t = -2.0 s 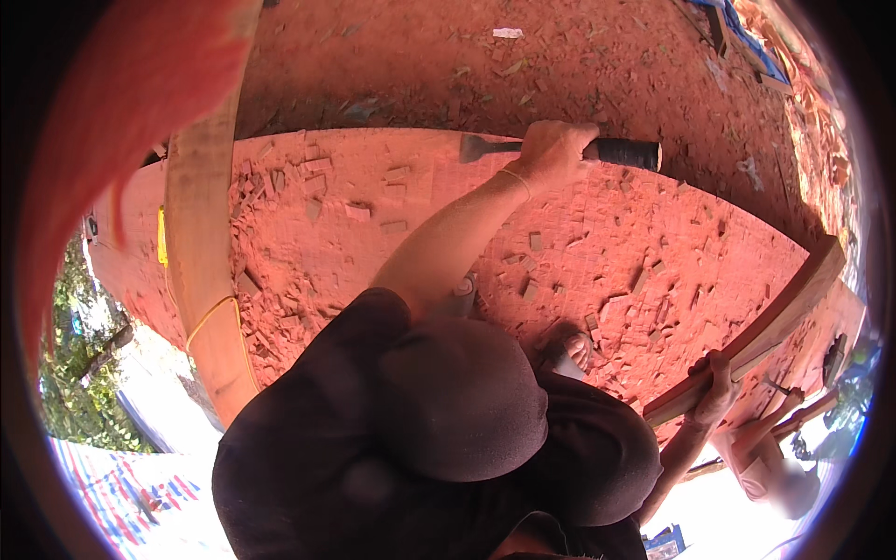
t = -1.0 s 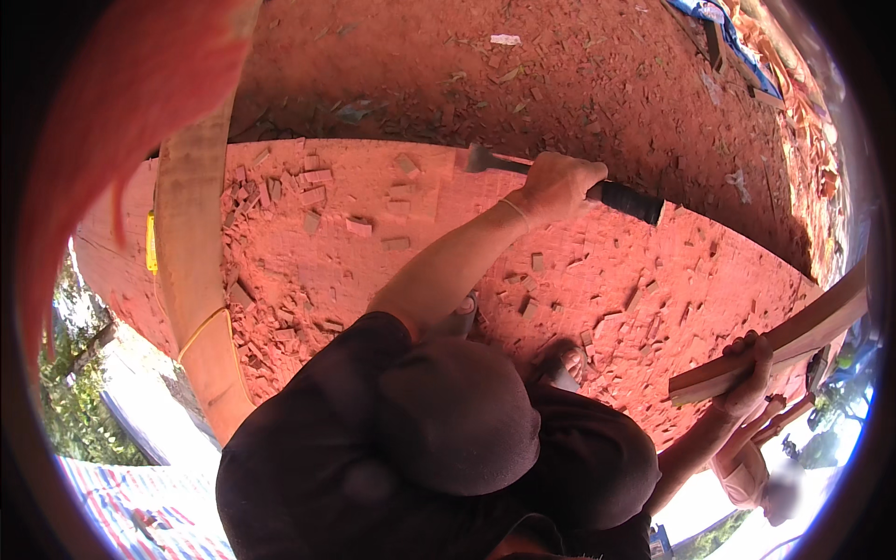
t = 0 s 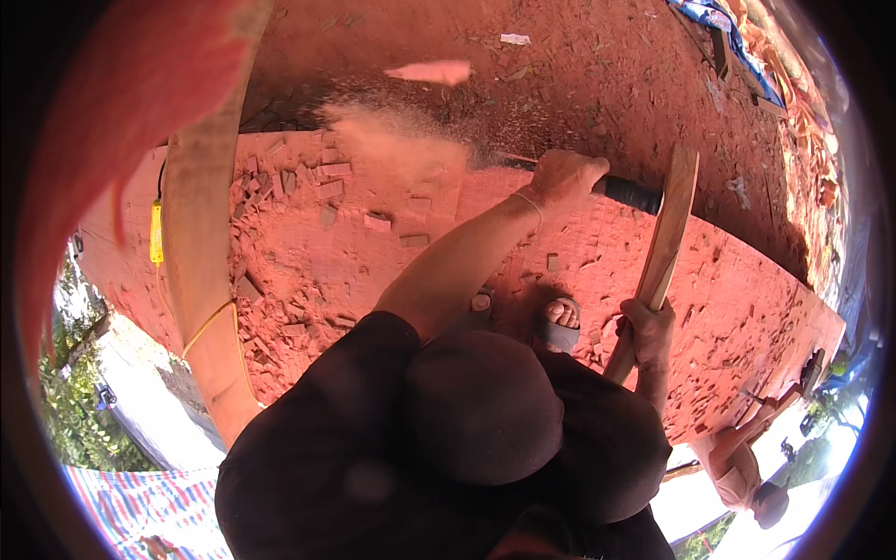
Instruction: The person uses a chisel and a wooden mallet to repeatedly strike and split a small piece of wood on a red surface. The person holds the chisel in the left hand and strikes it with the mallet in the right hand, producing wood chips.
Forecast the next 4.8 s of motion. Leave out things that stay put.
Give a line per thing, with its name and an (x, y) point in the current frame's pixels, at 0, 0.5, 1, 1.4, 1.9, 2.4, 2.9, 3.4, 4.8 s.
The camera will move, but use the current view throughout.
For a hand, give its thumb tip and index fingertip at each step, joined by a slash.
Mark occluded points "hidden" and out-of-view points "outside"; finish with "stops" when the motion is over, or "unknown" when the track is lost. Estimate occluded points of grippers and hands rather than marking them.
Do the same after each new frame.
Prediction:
wide chisel with black handle: (574, 179) (571, 198) (559, 214) (563, 178) (551, 198) (557, 200) (546, 198) (552, 232) (551, 237)
long wooden mallet: (661, 260) (770, 332) (711, 290) (762, 328) (664, 278) (767, 338) (689, 283) (786, 353) (784, 380)
left hand: (598, 189)/(593, 178) (592, 211)/(592, 198) (583, 221)/(585, 209) (590, 180)/(586, 173) (570, 210)/(571, 197) (583, 210)/(578, 198) (568, 214)/(567, 199) (572, 247)/(574, 235) (574, 258)/(571, 239)
right hand: (629, 303)/(633, 304) (733, 335)/(726, 336) (669, 323)/(670, 324) (745, 328)/(735, 327) (634, 317)/(638, 317) (745, 338)/(736, 339) (654, 330)/(657, 327) (767, 351)/(757, 344) (758, 368)/(758, 353)

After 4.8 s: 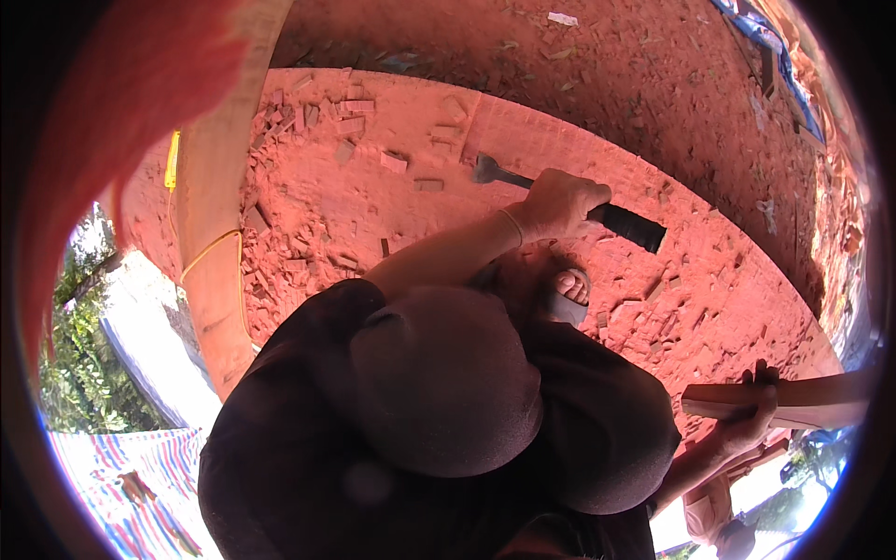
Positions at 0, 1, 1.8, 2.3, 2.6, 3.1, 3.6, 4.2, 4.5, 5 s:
wide chisel with black handle: (571, 202) (561, 188) (558, 185) (550, 195) (521, 234) (562, 178) (568, 183) (574, 145) (572, 146) (572, 162)
long wooden mallet: (791, 403) (806, 401) (740, 317) (726, 311) (677, 297) (780, 374) (751, 318) (714, 232) (772, 322) (695, 293)
left hand: (592, 228)/(591, 207) (585, 203)/(581, 188) (579, 207)/(576, 188) (574, 216)/(572, 202) (543, 252)/(551, 241) (586, 197)/(583, 178) (584, 194)/(584, 182) (600, 160)/(597, 144) (599, 162)/(595, 146) (590, 176)/(595, 164)
right hand: (767, 384)/(768, 368) (800, 387)/(797, 371) (708, 306)/(707, 296) (665, 312)/(667, 308) (624, 341)/(633, 341) (760, 347)/(750, 343) (698, 320)/(693, 325) (681, 265)/(682, 263) (741, 303)/(738, 295) (646, 326)/(649, 326)

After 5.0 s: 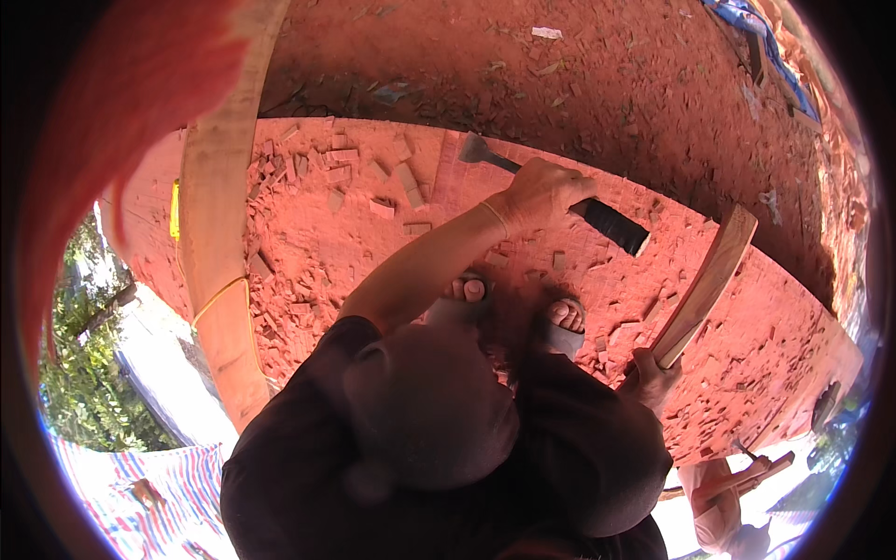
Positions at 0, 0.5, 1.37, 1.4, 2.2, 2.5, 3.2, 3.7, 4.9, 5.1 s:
wide chisel with black handle: (556, 193) (562, 155) (546, 156) (547, 157) (537, 173) (534, 170) (526, 178) (527, 209) (525, 239) (525, 229)
long wooden mallet: (692, 311) (725, 281) (782, 324) (761, 308) (806, 370) (642, 234) (657, 269) (799, 384) (737, 309) (761, 368)
left hand: (575, 205)/(578, 193) (588, 168)/(581, 153) (573, 165)/(569, 154) (573, 165)/(568, 154) (564, 187)/(559, 170) (563, 186)/(558, 172) (552, 189)/(550, 178) (552, 219)/(548, 205) (546, 250)/(544, 240) (551, 250)/(546, 226)
right hand: (642, 348)/(647, 347) (667, 281)/(665, 281) (741, 288)/(733, 280) (713, 273)/(708, 268) (796, 350)/(788, 339) (622, 293)/(632, 290) (613, 321)/(617, 321) (805, 372)/(809, 344) (678, 352)/(683, 351) (725, 350)/(720, 340)

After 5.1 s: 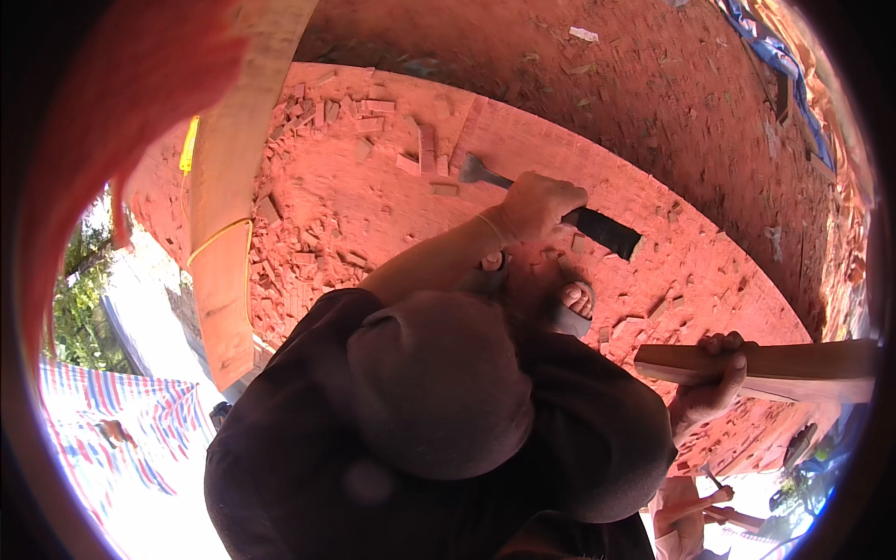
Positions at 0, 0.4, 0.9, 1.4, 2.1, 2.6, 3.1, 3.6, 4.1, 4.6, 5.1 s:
wide chisel with black handle: (552, 206) (537, 219) (553, 178) (552, 166) (519, 157) (533, 207) (543, 190) (538, 191) (532, 191) (528, 198) (563, 149)
long wooden mallet: (763, 371) (732, 302) (797, 374) (793, 357) (618, 229) (717, 290) (792, 367) (712, 261) (687, 258) (644, 260) (746, 310)
left hand: (573, 231)/(572, 206) (564, 235)/(561, 218) (574, 190)/(571, 178) (576, 175)/(567, 168) (535, 164)/(531, 156) (557, 223)/(554, 209) (570, 200)/(564, 188) (561, 208)/(556, 188) (556, 207)/(552, 191) (548, 211)/(551, 199) (590, 153)/(585, 146)
right hand: (732, 349)/(726, 340) (660, 339)/(666, 334) (803, 361)/(798, 337) (780, 328)/(776, 315) (602, 291)/(613, 287) (662, 327)/(669, 325) (765, 360)/(762, 346) (653, 320)/(663, 316) (639, 317)/(649, 311) (606, 322)/(617, 319) (686, 335)/(689, 329)

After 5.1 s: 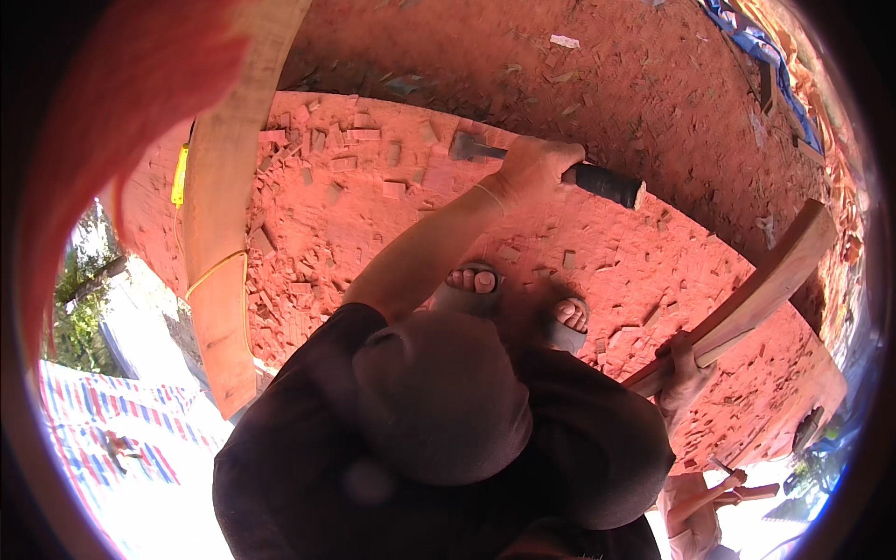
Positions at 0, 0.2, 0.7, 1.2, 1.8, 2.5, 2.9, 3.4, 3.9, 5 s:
wide chisel with black handle: (549, 168) (549, 171) (547, 172) (544, 174) (554, 154) (541, 149) (536, 144) (534, 149) (541, 132) (526, 155)
long wooden mallet: (739, 314) (777, 349) (754, 335) (740, 321) (707, 305) (713, 253) (825, 345) (748, 282) (785, 298) (713, 248)
left hand: (575, 170)/(570, 163) (576, 179)/(572, 169) (575, 180)/(570, 172) (571, 183)/(568, 173) (580, 167)/(579, 156) (563, 157)/(556, 148) (561, 148)/(552, 142) (552, 156)/(549, 147) (563, 139)/(557, 130) (545, 157)/(537, 150)
right hand: (680, 343)/(683, 336) (761, 323)/(755, 312) (723, 311)/(715, 305) (701, 303)/(693, 301) (658, 331)/(657, 332) (665, 288)/(668, 291) (845, 330)/(835, 303) (696, 302)/(695, 303) (767, 276)/(764, 268) (661, 265)/(663, 260)

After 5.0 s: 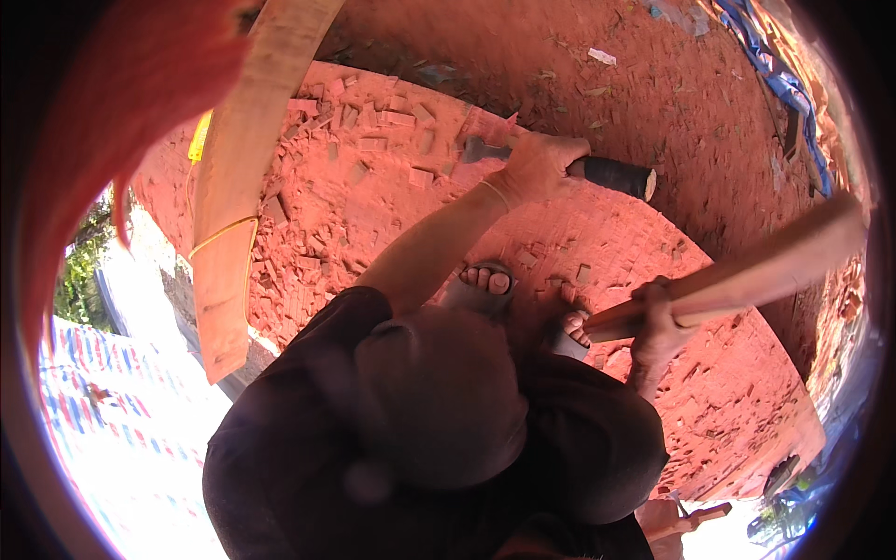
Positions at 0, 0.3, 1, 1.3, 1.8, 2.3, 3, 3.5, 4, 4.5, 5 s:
wide chisel with black handle: (560, 165) (556, 162) (544, 214) (547, 204) (540, 201) (523, 226) (529, 204) (521, 200) (543, 192) (548, 178) (542, 178)
long wooden mallet: (725, 286) (745, 312) (723, 322) (772, 399) (771, 389) (742, 326) (752, 354) (694, 308) (762, 357) (730, 295) (769, 359)
left hand: (578, 170)/(571, 162) (575, 170)/(570, 161) (562, 230)/(561, 216) (562, 216)/(557, 206) (561, 215)/(555, 204) (540, 238)/(537, 229) (551, 214)/(542, 206) (536, 209)/(535, 202) (561, 201)/(557, 193) (563, 187)/(561, 181) (556, 188)/(552, 181)
right hand: (674, 294)/(677, 289) (695, 321)/(694, 317) (670, 346)/(671, 347) (754, 372)/(753, 357) (746, 360)/(743, 349) (672, 359)/(680, 353) (699, 357)/(702, 347) (641, 342)/(646, 343) (716, 355)/(706, 357) (654, 312)/(664, 301) (744, 299)/(742, 291)

